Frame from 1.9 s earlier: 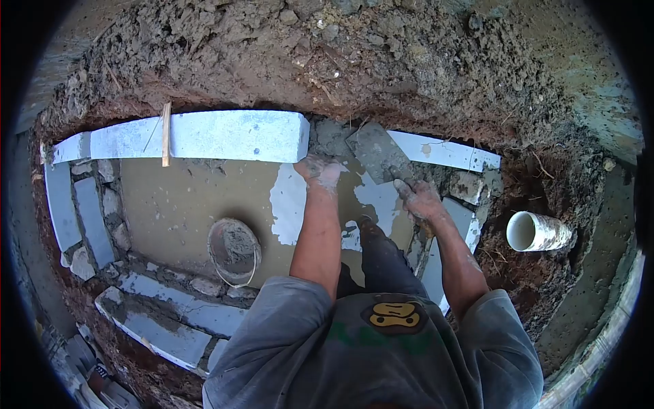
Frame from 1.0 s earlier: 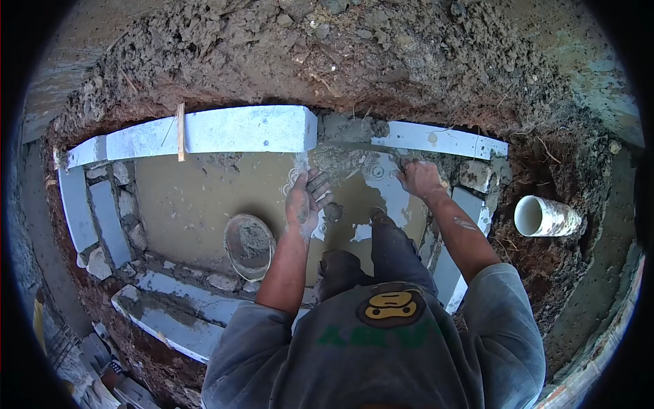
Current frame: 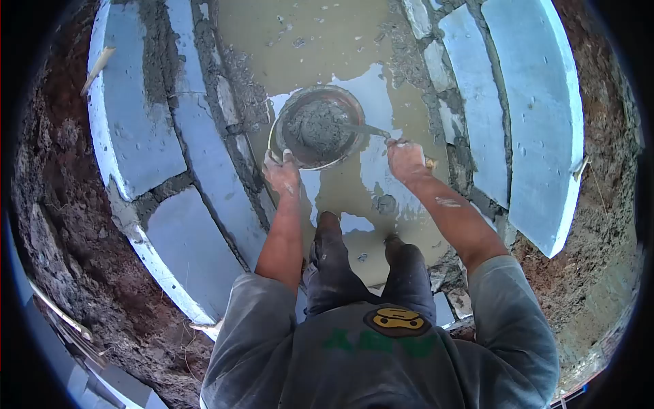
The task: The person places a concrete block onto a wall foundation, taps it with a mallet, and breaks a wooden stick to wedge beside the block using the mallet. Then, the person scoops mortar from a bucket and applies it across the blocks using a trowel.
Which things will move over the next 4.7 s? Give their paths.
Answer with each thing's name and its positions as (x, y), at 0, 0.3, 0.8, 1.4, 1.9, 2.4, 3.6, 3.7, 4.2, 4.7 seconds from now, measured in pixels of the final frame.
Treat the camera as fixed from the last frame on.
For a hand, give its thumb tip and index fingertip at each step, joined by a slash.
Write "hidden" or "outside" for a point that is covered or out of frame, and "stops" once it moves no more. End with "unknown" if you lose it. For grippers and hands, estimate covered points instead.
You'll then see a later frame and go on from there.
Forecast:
metal trowel with wooden handle: (370, 131) (328, 104) (341, 118) (347, 136) (320, 144) (327, 123) (337, 140) (339, 148) (331, 152) (333, 138)
left hand: (291, 151)/(269, 154) (280, 147)/(281, 157) (275, 146)/(286, 151) (278, 142)/(286, 147) (279, 144)/(289, 158) (279, 135)/(287, 153) (291, 143)/(296, 148) (292, 147)/(297, 151) (302, 151)/(308, 159) (292, 150)/(292, 160)
right hand: (391, 152)/(393, 146) (341, 113)/(342, 106) (354, 130)/(355, 127) (357, 154)/(359, 152) (323, 160)/(327, 163) (333, 134)/(336, 129) (355, 154)/(358, 151) (351, 166)/(354, 162) (325, 167)/(332, 169) (335, 164)/(336, 163)

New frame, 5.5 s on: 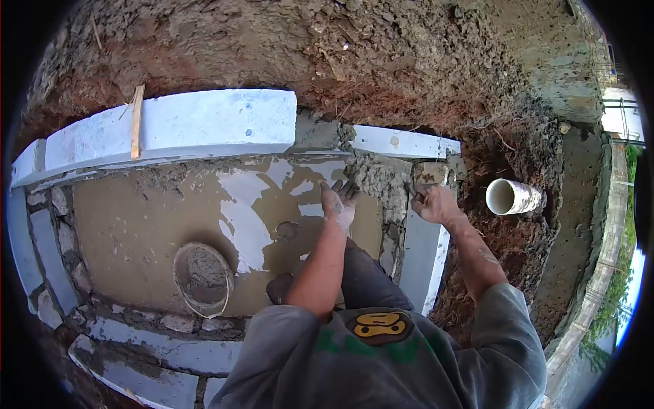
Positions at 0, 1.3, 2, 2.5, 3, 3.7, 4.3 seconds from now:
metal trowel with wooden handle: (393, 183) (351, 157) (378, 180) (273, 176) (253, 249) (184, 273) (201, 276)
orange mortar bucket with wire handle: (202, 275) (202, 275) (202, 275) (202, 275) (202, 275) (198, 283) (187, 286)
left hand: (317, 183)/(338, 181) (316, 151)/(331, 146) (321, 146)/(324, 153) (226, 239)/(240, 237) (208, 293)/(203, 283) (212, 306)/(217, 307) (194, 301)/(199, 299)
right hand: (413, 205)/(416, 195) (359, 175)/(361, 184) (379, 191)/(369, 202) (274, 181)/(253, 194) (265, 273)/(269, 265) (186, 273)/(186, 267) (208, 268)/(209, 265)

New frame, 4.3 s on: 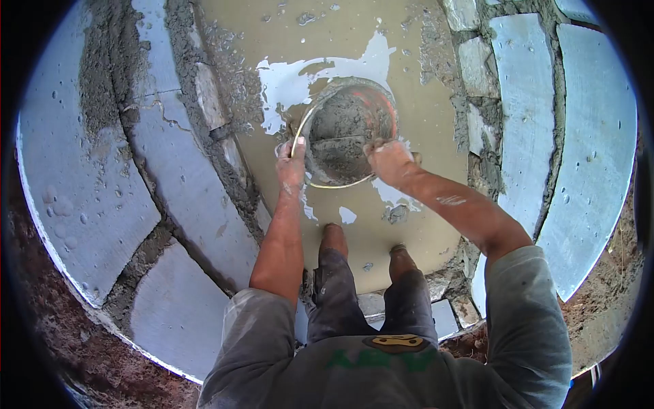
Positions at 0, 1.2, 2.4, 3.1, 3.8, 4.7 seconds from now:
metal trowel with wooden handle: (349, 142) (385, 120) (350, 171) (367, 155) (482, 315) (471, 331)
orange mortar bucket with wire handle: (348, 133) (378, 139) (400, 136) (384, 139) (480, 269) hidden
left hand: (301, 138)/(300, 141) (326, 151)/(320, 144) (334, 131)/(333, 134) (292, 123)/(281, 120) (488, 279)/(475, 272) (486, 311)/(471, 307)
right hand: (379, 160)/(377, 156) (406, 150)/(405, 147) (357, 190)/(355, 186) (377, 197)/(378, 191) (464, 335)/(461, 333) (462, 339)/(457, 337)

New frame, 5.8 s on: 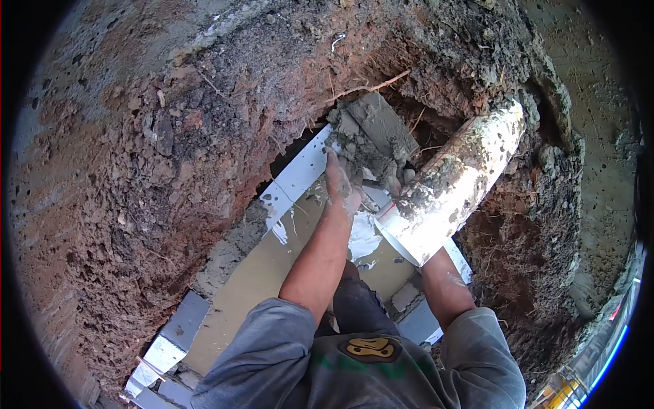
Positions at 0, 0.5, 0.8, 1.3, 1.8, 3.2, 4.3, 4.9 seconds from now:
metal trowel with wooden handle: (383, 135) (385, 137) (390, 149) (372, 148) (378, 155) (269, 315) (272, 352) (255, 337)
left hand: (329, 149)/(344, 147) (330, 141)/(344, 143) (323, 138)/(350, 148) (331, 129)/(354, 144) (335, 130)/(352, 140) (243, 350)/(252, 341) (279, 374)/(280, 367) (276, 369)/(279, 362)
right hand: (394, 193)/(398, 189) (394, 186)/(397, 186) (401, 206)/(403, 207) (396, 175)/(398, 181) (409, 180)/(409, 188) (295, 327)/(295, 311) (273, 350)/(270, 349) (256, 334)/(256, 330)

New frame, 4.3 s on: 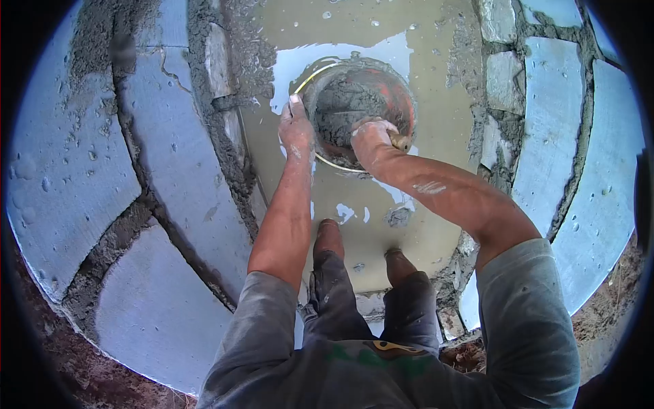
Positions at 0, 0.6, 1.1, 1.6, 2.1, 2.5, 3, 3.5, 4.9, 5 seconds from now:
metal trowel with wooden handle: (358, 123) (392, 105) (363, 142) (366, 151) (445, 216) (468, 342) (462, 348) (455, 330) (476, 324) (477, 325)
orange mortar bucket with wire handle: (359, 115) (376, 128) (373, 132) (381, 136) (362, 112) stops
left hand: (295, 96)/(300, 99) (325, 112)/(324, 118) (323, 112)/(322, 115) (339, 108)/(335, 112) (356, 139)/(331, 135) (480, 297)/(471, 287) (485, 336)/(481, 327) (474, 320)/(462, 320) (488, 312)/(475, 306) (489, 314)/(477, 308)
right hand: (375, 147)/(372, 131) (407, 129)/(407, 128) (377, 166)/(379, 163) (375, 180)/(376, 173) (445, 264)/(446, 252) (449, 359)/(445, 359) (456, 351)/(454, 350) (438, 343)/(439, 342) (467, 336)/(456, 334) (466, 337)/(456, 335)

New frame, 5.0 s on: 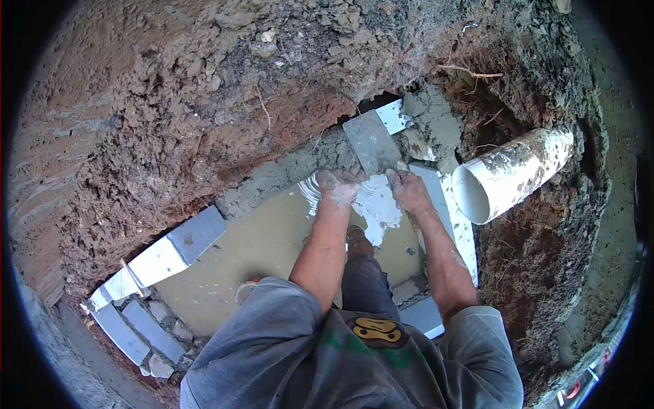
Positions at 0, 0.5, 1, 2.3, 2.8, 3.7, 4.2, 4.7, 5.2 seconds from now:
metal trowel with wooden handle: (375, 147) (344, 173) (379, 186) (276, 273) (237, 307) (266, 287) (280, 290) (271, 296) (265, 300)
left hand: (331, 164)/(344, 165) (317, 173)/(330, 163) (315, 175)/(330, 166) (225, 319)/(227, 311) (280, 323)/(290, 326) (259, 315)/(262, 313) (258, 315)/(263, 312) (255, 316)/(260, 309) (255, 323)/(262, 317)
right hand: (390, 177)/(397, 186) (360, 197)/(373, 207) (383, 212)/(380, 228) (285, 285)/(292, 275) (239, 303)/(237, 299) (268, 283)/(269, 280) (286, 291)/(286, 286) (281, 302)/(280, 295) (277, 306)/(277, 299)

